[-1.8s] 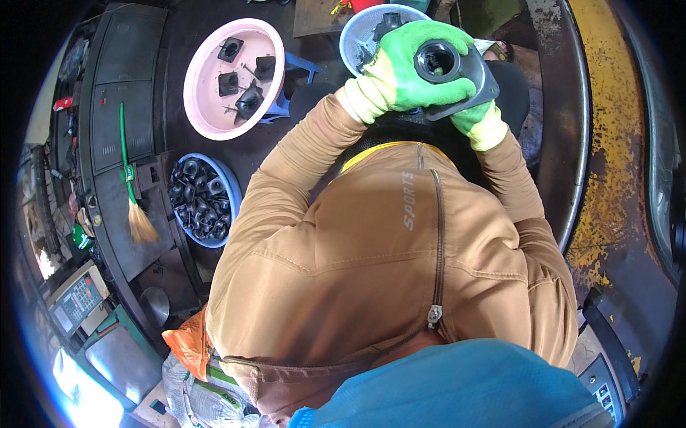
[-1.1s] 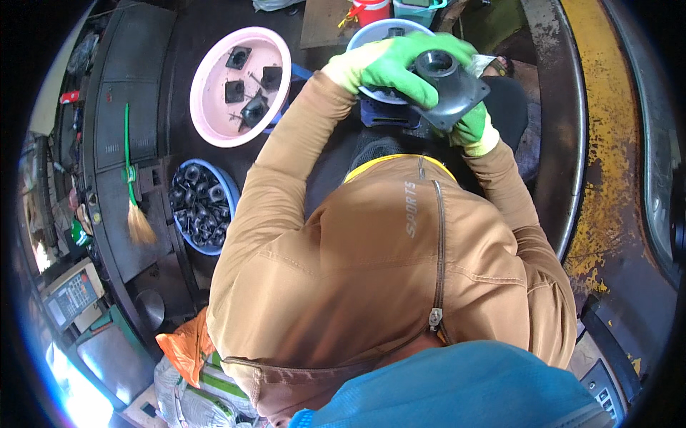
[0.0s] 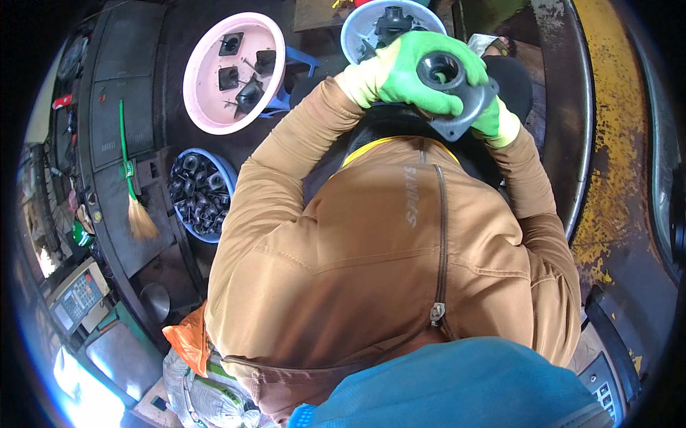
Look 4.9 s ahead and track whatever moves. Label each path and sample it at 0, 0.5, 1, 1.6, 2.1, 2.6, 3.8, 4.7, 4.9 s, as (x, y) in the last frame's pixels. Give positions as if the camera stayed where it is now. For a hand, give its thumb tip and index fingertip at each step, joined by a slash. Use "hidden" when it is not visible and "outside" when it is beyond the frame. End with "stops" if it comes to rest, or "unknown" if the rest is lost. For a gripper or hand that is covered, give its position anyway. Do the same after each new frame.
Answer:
black plastic speaker horn: (452, 88) (456, 49) (450, 78) (439, 68) (414, 54) (418, 59) (417, 29) (388, 11) (321, 8)
green and black utility knife: hidden hidden hidden hidden (447, 56) (448, 63) (434, 105) (455, 80) (452, 85)
left hand: (456, 113)/(474, 87) (462, 72)/(467, 22) (458, 98)/(472, 63) (437, 91)/(456, 62) (422, 79)/(421, 46) (424, 80)/(428, 46) (411, 32)/(420, 7) (412, 18)/outside (353, 3)/outside
right hand: (430, 112)/(423, 75) (430, 57)/(435, 25) (423, 106)/(423, 61) (444, 80)/(423, 97) (449, 60)/(437, 42) (449, 65)/(434, 44) (417, 53)/(406, 65) (459, 39)/(447, 43) (451, 48)/(442, 52)

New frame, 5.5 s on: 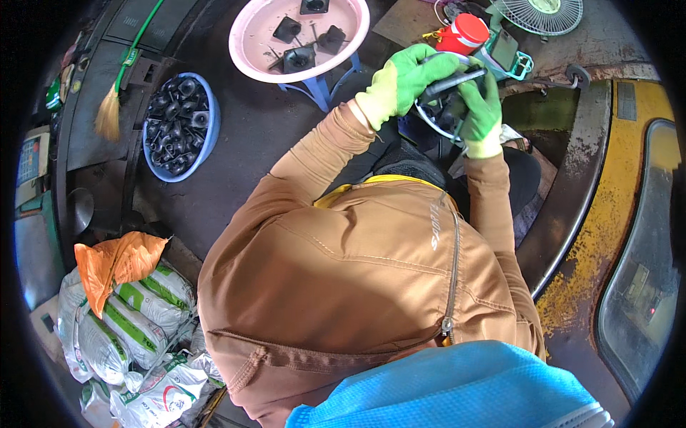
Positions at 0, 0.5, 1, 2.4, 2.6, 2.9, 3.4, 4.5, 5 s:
black plastic speaker horn: (450, 79) (447, 91) (310, 40) hidden hidden hidden hidden hidden hidden
black plastic speaker horn: hidden hidden hidden hidden hidden hidden (462, 76) (524, 129) (510, 143)
green and black utility knife: (479, 92) (485, 119) (488, 139) (490, 142) (504, 128) (508, 125) (517, 134) hidden hidden
left hand: (448, 66)/(448, 58) (460, 102)/(456, 68) (320, 46)/(293, 33) (272, 147)/(265, 144) (307, 160)/(304, 158) (314, 82)/(317, 85) (471, 88)/(453, 78) (526, 142)/(532, 109) (507, 159)/(526, 142)
right hand: (466, 84)/(471, 66) (470, 93)/(472, 69) (493, 109)/(486, 109) (493, 106)/(486, 113) (513, 98)/(501, 96) (522, 111)/(512, 102) (533, 120)/(524, 112) (497, 122)/(508, 107) (479, 148)/(483, 118)

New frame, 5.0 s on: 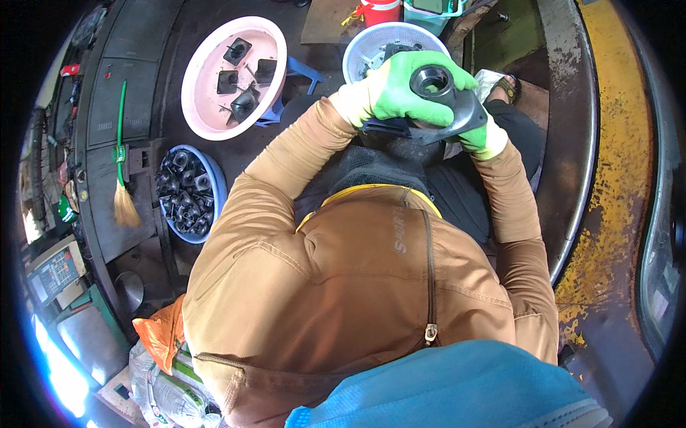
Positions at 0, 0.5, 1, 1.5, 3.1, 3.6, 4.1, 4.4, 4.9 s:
black plastic speaker horn: (443, 98) (449, 61) (447, 86) (435, 116) (402, 52) (388, 54) (396, 78) (396, 71) (399, 56)
green and black utility knife: hidden hidden hidden hidden (441, 107) (456, 52) (429, 83) (431, 80) (430, 75)
left hand: (445, 121)/(465, 87) (462, 83)/(456, 40) (458, 105)/(467, 68) (424, 144)/(455, 119) (425, 75)/(447, 54) (404, 62)/(398, 39) (395, 97)/(402, 66) (397, 84)/(401, 59) (402, 69)/(405, 42)
right hand: (421, 119)/(411, 84) (431, 70)/(432, 50) (426, 106)/(426, 72) (410, 123)/(405, 85) (447, 78)/(429, 98) (454, 57)/(450, 38) (423, 83)/(415, 63) (420, 82)/(414, 60) (418, 72)/(416, 56)

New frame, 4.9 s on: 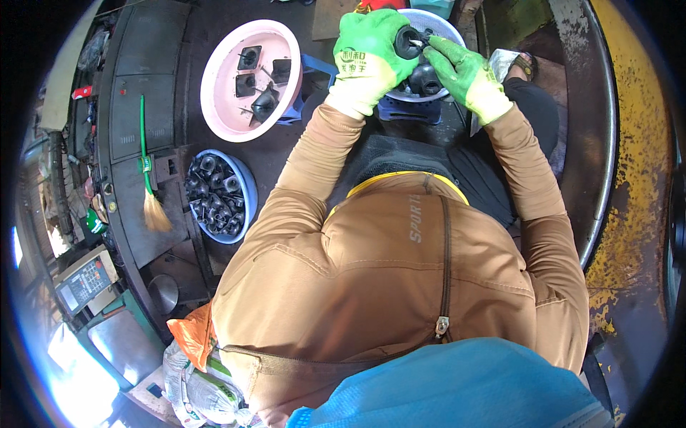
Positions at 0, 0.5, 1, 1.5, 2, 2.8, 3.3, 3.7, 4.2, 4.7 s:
black plastic speaker horn: (407, 42) (401, 24) (395, 20) (409, 37) (416, 38) (398, 34) (300, 46) (262, 175) (237, 202) hidden
green and black utility knife: (442, 58) (435, 98) (474, 55) (458, 35) (462, 34) (446, 75) (435, 53) (457, 61) (495, 61) (479, 61)
left hand: (413, 54)/(410, 27) (399, 32)/(403, 2) (422, 31)/(397, 4) (422, 42)/(422, 23) (423, 51)/(416, 22) (418, 49)/outside (327, 57)/(287, 32) (272, 199)/(272, 185) (243, 202)/(236, 201) (262, 190)/(255, 186)
right hand: (429, 56)/(425, 40) (410, 55)/(400, 66) (485, 16)/(463, 16) (434, 33)/(434, 27) (438, 30)/(439, 21) (432, 36)/(421, 30) (431, 23)/(415, 27) (440, 24)/(432, 34) (487, 28)/(480, 39) (465, 30)/(462, 40)

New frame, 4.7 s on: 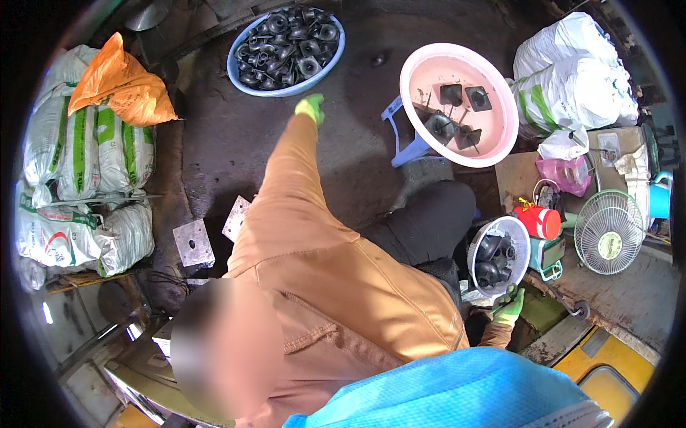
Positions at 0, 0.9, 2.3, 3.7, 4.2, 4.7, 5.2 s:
black plastic speaker horn: hidden (483, 239) (534, 308) (536, 315) (526, 318) (541, 315) (536, 320)
green and black utility knife: (504, 301) (524, 312) hidden hidden hidden hidden hidden
left hand: (319, 112)/(321, 102) (482, 244)/(492, 230) (528, 319)/(546, 301) (527, 324)/(547, 316) (516, 327)/(533, 324) (534, 314)/(559, 305) (526, 326)/(546, 321)
right hand: (523, 288)/(515, 287) (539, 311)/(538, 300) (527, 302)/(539, 289) (512, 294)/(532, 288) (501, 308)/(525, 293) (520, 297)/(538, 290) (520, 302)/(536, 296)

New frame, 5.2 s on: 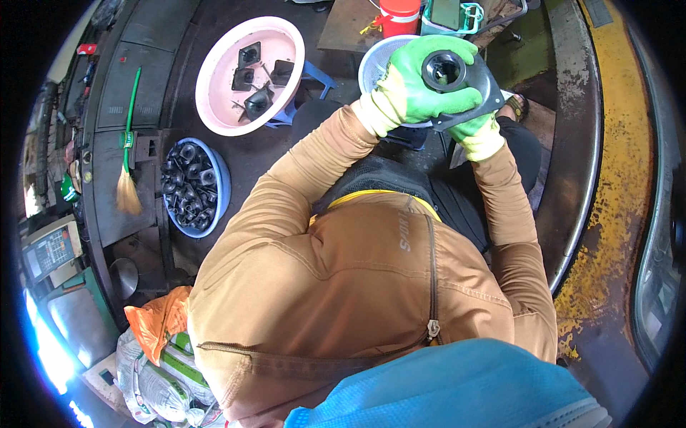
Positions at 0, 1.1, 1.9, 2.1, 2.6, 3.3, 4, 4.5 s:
black plastic speaker horn: (459, 82) (461, 69) (427, 128) (417, 89) (423, 69) (432, 57) (407, 73) (406, 62)
green and black utility knife: hidden hidden hidden (428, 127) (464, 60) (477, 58) (442, 82) (440, 80)
left hand: (466, 100)/(469, 64) (476, 91)/(464, 51) (416, 160)/(448, 132) (371, 89)/(436, 78) (434, 82)/(438, 57) (428, 63)/(440, 44) (409, 101)/(410, 76) (408, 80)/(413, 53)
right hand: (427, 94)/(434, 66) (445, 77)/(450, 52) (422, 135)/(407, 113) (426, 106)/(407, 123) (440, 60)/(445, 51) (454, 58)/(466, 33) (436, 87)/(425, 70) (428, 77)/(423, 61)

